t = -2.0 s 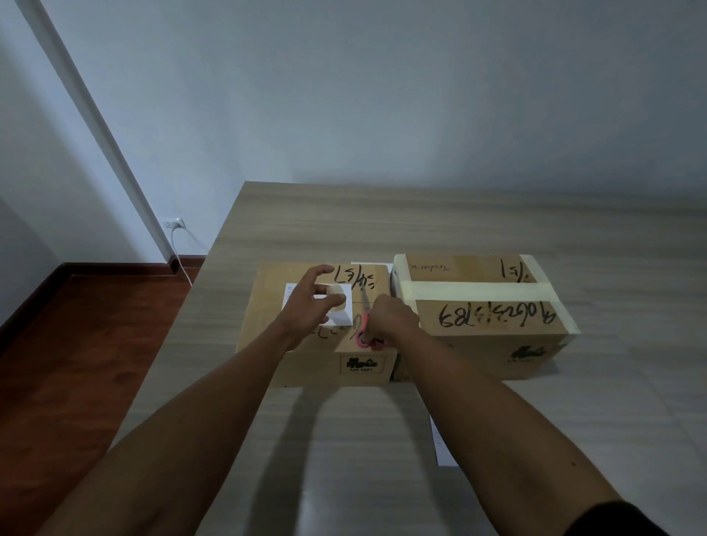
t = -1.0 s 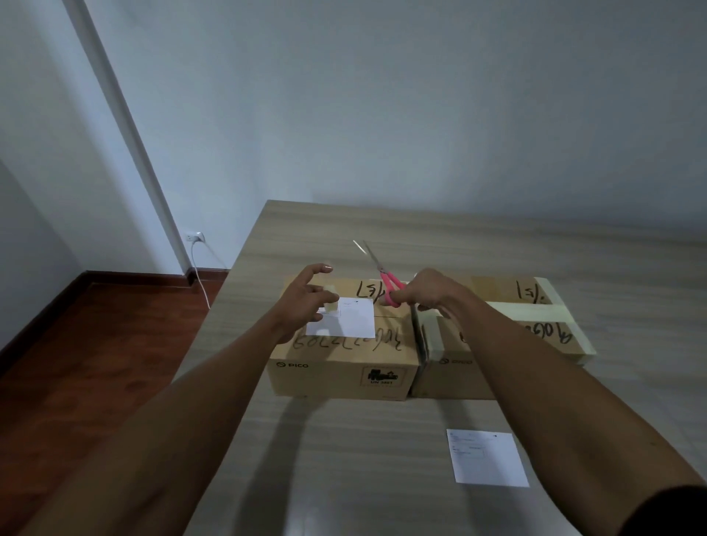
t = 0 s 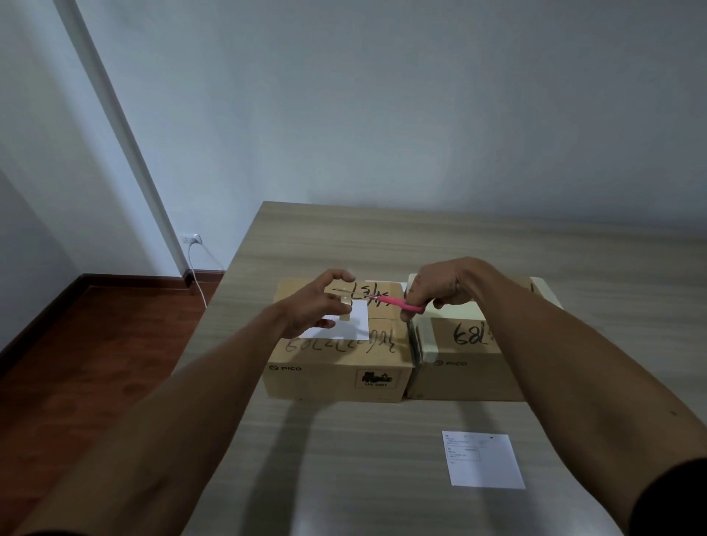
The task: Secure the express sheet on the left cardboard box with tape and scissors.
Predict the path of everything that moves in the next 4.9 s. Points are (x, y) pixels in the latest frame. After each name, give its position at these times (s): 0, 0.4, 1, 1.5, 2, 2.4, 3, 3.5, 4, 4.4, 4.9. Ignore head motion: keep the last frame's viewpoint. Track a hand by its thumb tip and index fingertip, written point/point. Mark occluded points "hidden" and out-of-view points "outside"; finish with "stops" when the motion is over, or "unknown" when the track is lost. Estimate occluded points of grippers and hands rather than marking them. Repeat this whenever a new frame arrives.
pink-handled scissors: (392, 302) (388, 301) (387, 333) (392, 340) stops
roll of clear tape: (342, 306) (313, 313) (290, 336) (286, 337) (282, 338) (282, 338) (282, 338) (282, 338) (282, 338) (282, 338) (290, 329)
left hand: (348, 312)/(354, 283) (318, 324)/(314, 277) (298, 348)/(288, 294) (335, 313)/(339, 269) (339, 314)/(340, 274) (343, 283)/(339, 291) (351, 324)/(348, 335) (357, 335)/(354, 343) (355, 341)/(348, 350) (355, 339)/(338, 344) (305, 322)/(289, 315)
right hand: (405, 315)/(407, 318) (385, 323)/(399, 320) (388, 343)/(386, 341) (349, 280)/(341, 286) (346, 282)/(348, 285) (357, 290)/(359, 297) (369, 327)/(381, 328) (371, 344)/(374, 344) (371, 344)/(373, 338) (368, 337)/(381, 331) (363, 343)/(375, 331)

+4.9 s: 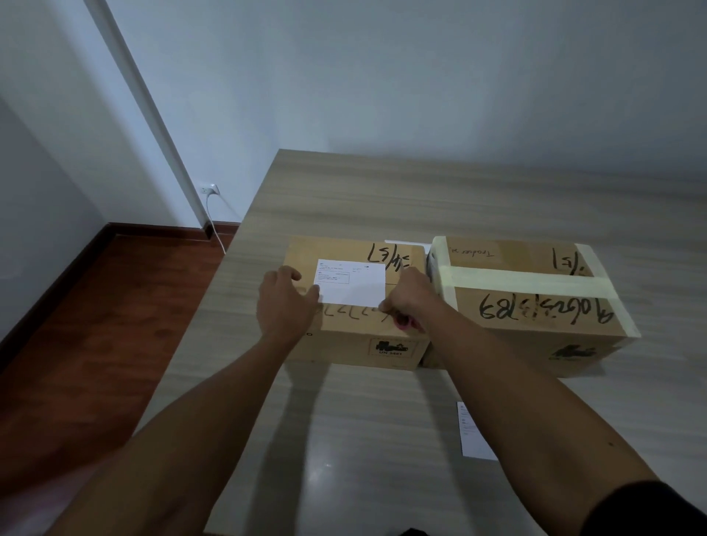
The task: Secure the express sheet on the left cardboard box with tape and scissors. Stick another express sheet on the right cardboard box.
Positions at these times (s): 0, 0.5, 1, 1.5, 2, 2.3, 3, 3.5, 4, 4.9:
pink-handled scissors: (404, 320) (406, 319) (407, 317) (423, 321) (508, 428) (572, 471) (587, 457) stops
roll of clear tape: (303, 293) (299, 297) (365, 318) (368, 348) (413, 400) (455, 429) (437, 435) hidden hidden (438, 440)
white express sheet: (473, 437) (473, 437) (473, 437) (473, 437) (473, 437) (473, 437) (473, 437) (489, 430) (495, 422) (544, 316)
left hand: (317, 287)/(300, 278) (305, 301)/(284, 278) (377, 333)/(360, 305) (387, 363)/(364, 338) (433, 419)/(409, 389) (468, 453)/(448, 416) (447, 459)/(437, 424) (474, 447)/(459, 397) (470, 418)/(472, 408) (506, 312)/(501, 305)
right hand: (379, 311)/(393, 299) (404, 288)/(399, 294) (421, 320)/(421, 327) (403, 331)/(416, 329) (466, 423)/(476, 433) (532, 465)/(544, 475) (559, 470)/(572, 483) (538, 459)/(526, 404) (535, 441)/(530, 419) (586, 323)/(586, 315)

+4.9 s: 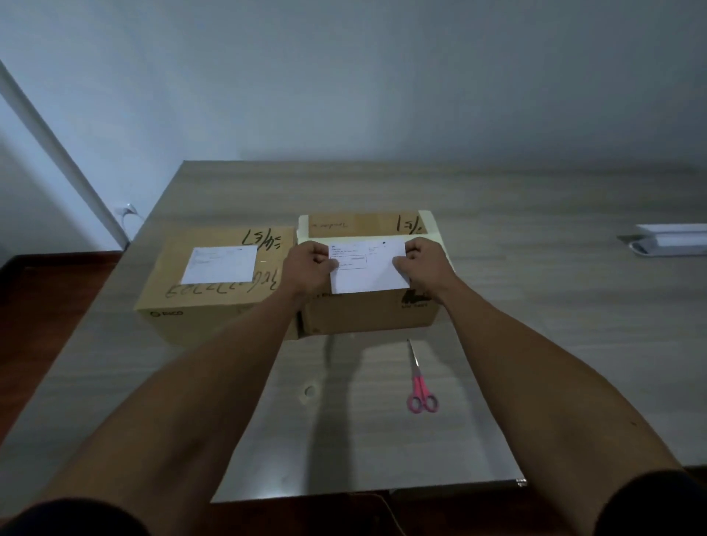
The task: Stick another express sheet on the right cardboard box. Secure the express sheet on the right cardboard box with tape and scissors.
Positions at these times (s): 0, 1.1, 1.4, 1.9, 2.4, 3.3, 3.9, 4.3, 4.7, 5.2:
roll of clear tape: (309, 391) (309, 391) (309, 391) (309, 391) (309, 391) (315, 371) (326, 278) (333, 247) stops
white express sheet: (369, 264) (371, 241) stops
left hand: (333, 263)/(329, 259) (342, 253)/(342, 247) (343, 249)/(340, 251) (321, 258)/(317, 257) (307, 344)/(300, 342) (320, 388)/(312, 363) (332, 293)/(319, 270) (336, 259)/(324, 243) (339, 247)/(335, 251) (340, 247)/(338, 253)
right hand: (398, 265)/(401, 259) (396, 240)/(392, 236) (396, 240)/(392, 234) (377, 242)/(378, 244) (352, 317)/(354, 323) (357, 371)/(350, 372) (344, 271)/(333, 265) (349, 247)/(341, 241) (350, 238)/(346, 233) (352, 234)/(353, 247)

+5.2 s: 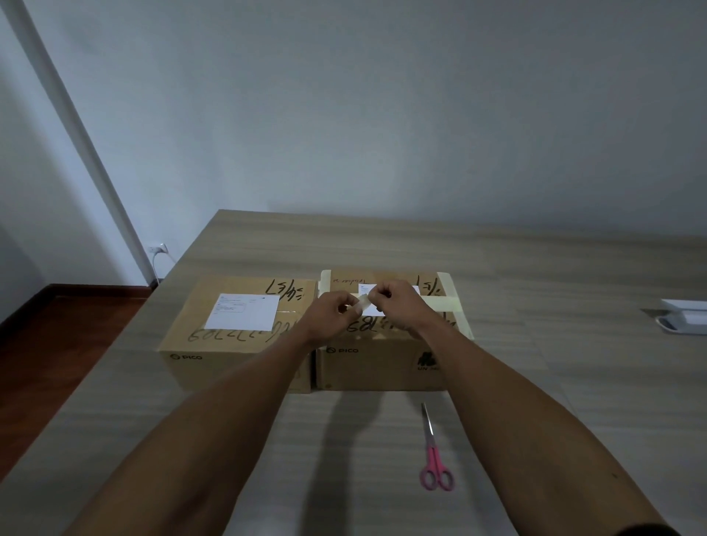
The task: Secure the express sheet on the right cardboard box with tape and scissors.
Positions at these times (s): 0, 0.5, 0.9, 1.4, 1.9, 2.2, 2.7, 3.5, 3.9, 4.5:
roll of clear tape: (359, 304) (346, 298) (352, 300) (356, 299) (371, 316) (379, 322) (385, 320) (385, 317) (383, 318) (378, 323)
left hand: (361, 305)/(358, 311) (361, 293)/(340, 310) (363, 298)/(348, 314) (367, 295)/(347, 316) (380, 313)/(369, 292) (381, 320)/(382, 287) (387, 316)/(387, 284) (387, 311)/(378, 275) (385, 312)/(375, 277) (380, 316)/(382, 291)
right hand: (374, 293)/(374, 307) (381, 280)/(385, 294) (383, 292)/(388, 299) (396, 283)/(399, 292) (393, 275)/(398, 281) (390, 272)/(393, 279) (391, 269)/(390, 270) (376, 283)/(379, 278) (376, 279)/(379, 279) (380, 277)/(382, 283)

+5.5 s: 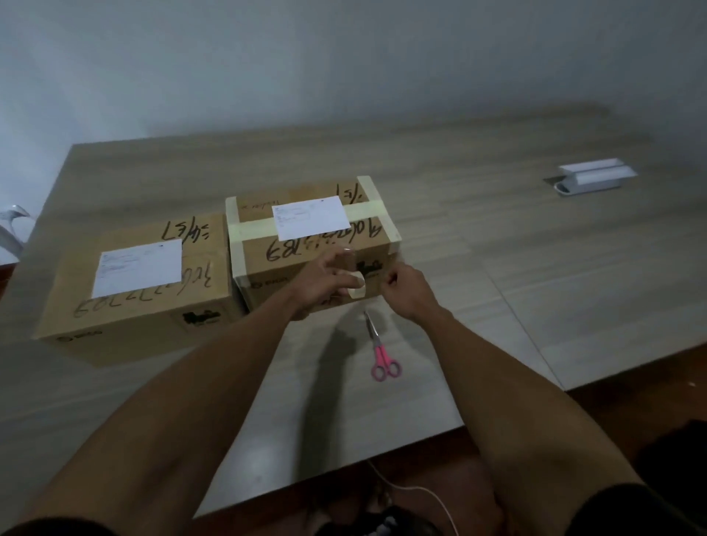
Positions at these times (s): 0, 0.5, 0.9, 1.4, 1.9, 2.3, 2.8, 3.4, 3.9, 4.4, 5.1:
pink-handled scissors: (380, 351) (382, 351) (382, 347) (385, 331) (382, 266) (337, 230) (330, 223) (359, 206) (367, 215) (361, 231) (361, 231)
roll of clear tape: (356, 286) (365, 325) (366, 337) (351, 311) (293, 259) (276, 241) (283, 243) (262, 233) hidden hidden hidden
left hand: (359, 286)/(356, 254) (372, 322)/(366, 293) (376, 333)/(369, 305) (362, 319)/(356, 283) (305, 268)/(305, 228) (286, 248)/(289, 206) (291, 249)/(301, 209) (274, 247)/(258, 185) (284, 246)/(253, 188) (276, 202)/(271, 144) (281, 211)/(279, 155)
right hand: (384, 279)/(387, 286) (382, 359)/(392, 360) (371, 369)/(392, 366) (388, 354)/(404, 344) (389, 285)/(393, 288) (366, 250)/(368, 254) (357, 241)/(359, 243) (355, 224)/(378, 215) (361, 241)/(372, 231) (300, 171)/(291, 169) (279, 177)/(283, 179)

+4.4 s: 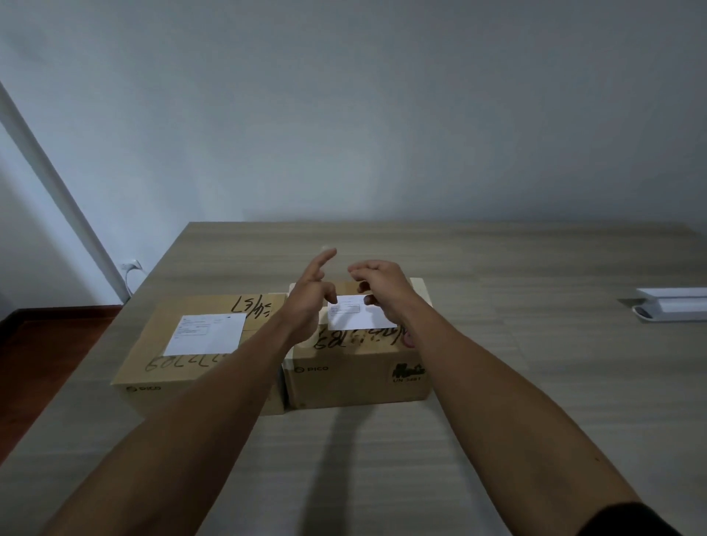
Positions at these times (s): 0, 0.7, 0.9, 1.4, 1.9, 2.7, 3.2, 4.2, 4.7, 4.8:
left hand: (331, 300)/(337, 251) (334, 310)/(341, 262) (325, 306)/(309, 275) (327, 267)/(331, 280) (332, 283)/(333, 286) (324, 285)/(326, 285) (326, 285)/(325, 291) (320, 293)/(318, 302) (328, 291)/(309, 297) (329, 291)/(309, 297)
right hand: (357, 276)/(349, 273) (338, 280)/(341, 282) (339, 281)/(344, 286) (342, 286)/(345, 288) (348, 291)/(351, 297) (341, 289)/(355, 283) (339, 289)/(351, 283) (345, 297)/(347, 289) (336, 298)/(350, 290) (336, 298)/(352, 290)

